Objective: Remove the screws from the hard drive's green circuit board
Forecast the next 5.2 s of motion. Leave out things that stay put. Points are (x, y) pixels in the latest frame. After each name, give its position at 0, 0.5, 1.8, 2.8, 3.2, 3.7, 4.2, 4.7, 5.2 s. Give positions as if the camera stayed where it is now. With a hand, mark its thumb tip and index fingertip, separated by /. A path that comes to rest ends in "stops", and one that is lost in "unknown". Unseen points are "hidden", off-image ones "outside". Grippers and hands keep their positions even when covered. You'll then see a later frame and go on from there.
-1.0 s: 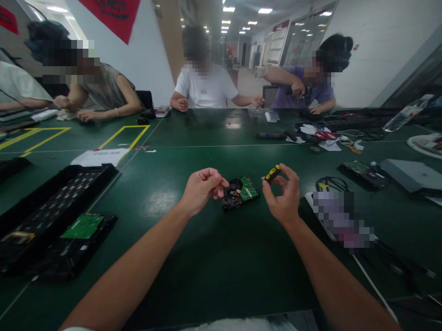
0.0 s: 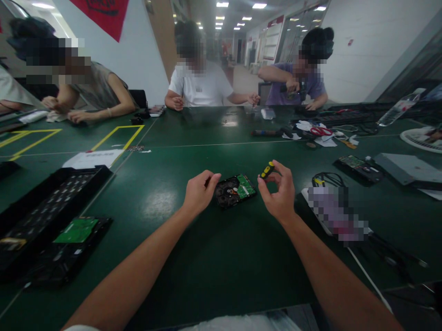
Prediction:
left hand: (220, 177)/(218, 181) (239, 201)/(239, 184) (239, 201)/(241, 189) stops

